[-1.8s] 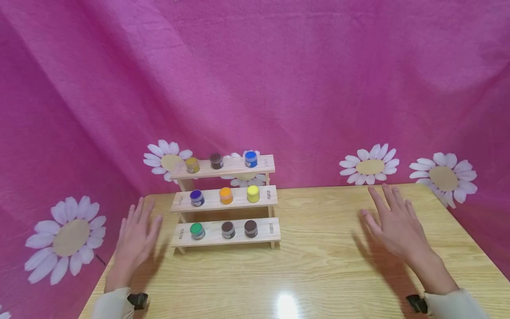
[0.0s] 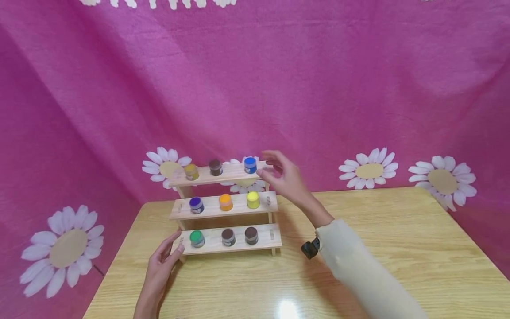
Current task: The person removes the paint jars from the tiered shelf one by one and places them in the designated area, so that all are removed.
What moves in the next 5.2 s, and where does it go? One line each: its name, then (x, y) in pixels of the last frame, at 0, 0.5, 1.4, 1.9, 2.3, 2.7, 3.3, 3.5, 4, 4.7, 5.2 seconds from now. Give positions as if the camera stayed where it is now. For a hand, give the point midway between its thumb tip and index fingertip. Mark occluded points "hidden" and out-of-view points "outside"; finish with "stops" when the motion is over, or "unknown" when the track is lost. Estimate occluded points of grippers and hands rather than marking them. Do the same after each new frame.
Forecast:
blue paint jar: (250, 166) (250, 165) (258, 166) (283, 174) (300, 190) (303, 201) (302, 211) stops
right hand: (262, 163) (254, 162) (262, 163) (286, 172) (301, 186) (304, 197) (305, 207) (305, 208) (306, 202) (268, 183) (235, 165)

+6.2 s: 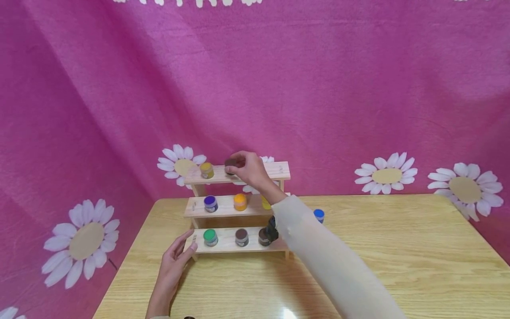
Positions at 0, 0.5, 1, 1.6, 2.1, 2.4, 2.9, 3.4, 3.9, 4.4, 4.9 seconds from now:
dark brown paint jar: (230, 167) (237, 165) (254, 166) (284, 175) (310, 184) (325, 191) (337, 195) (339, 206) (338, 213) stops
right hand: (233, 164) (239, 163) (255, 164) (285, 173) (310, 182) (325, 188) (338, 193) (339, 202) (338, 207) (337, 210) (340, 205)

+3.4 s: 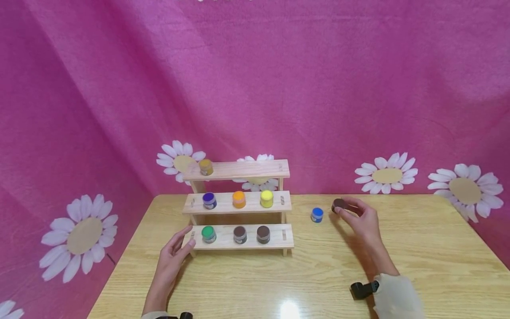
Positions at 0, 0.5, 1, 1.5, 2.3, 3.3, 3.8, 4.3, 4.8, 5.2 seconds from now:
ochre paint jar: (206, 167) (206, 167) (206, 167) (206, 167) (206, 167) (206, 167) (206, 167) (205, 167) (209, 168) (226, 170)
right hand: (338, 201) (337, 207) (336, 210) (339, 204) (306, 194) (228, 165) (214, 165) (209, 165) (213, 166) (229, 169)

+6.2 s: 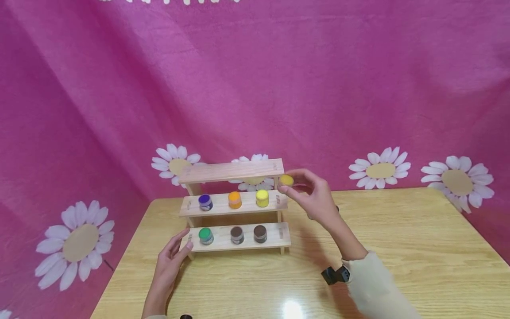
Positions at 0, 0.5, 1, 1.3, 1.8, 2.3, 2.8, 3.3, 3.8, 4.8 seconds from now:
ochre paint jar: (286, 183) (317, 193) (340, 195) (349, 200) (351, 208) (354, 211) stops
right hand: (285, 181) (316, 190) (338, 192) (347, 196) (350, 203) (352, 206) (356, 204) (349, 195) (324, 196) (270, 194)

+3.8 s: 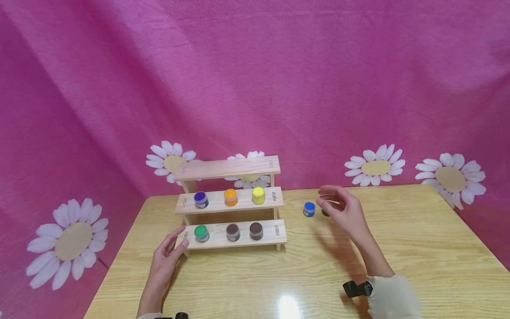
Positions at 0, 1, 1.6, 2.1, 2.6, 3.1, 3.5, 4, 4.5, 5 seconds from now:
bright yellow paint jar: (258, 195) (258, 195) (258, 195) (265, 194) (284, 200) (302, 209) (311, 212) (313, 222) (313, 227) (314, 227)
right hand: (320, 193) (266, 192) (261, 192) (268, 191) (286, 197) (303, 207) (311, 210) (314, 219) (314, 223) (315, 223)

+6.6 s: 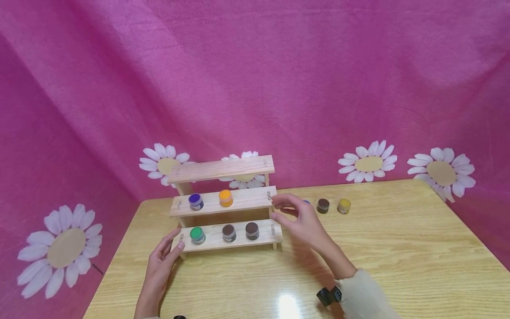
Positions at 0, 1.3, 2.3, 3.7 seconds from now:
orange paint jar: (226, 198) (226, 198) (226, 199) (277, 210)
right hand: (274, 206) (232, 193) (228, 196) (277, 207)

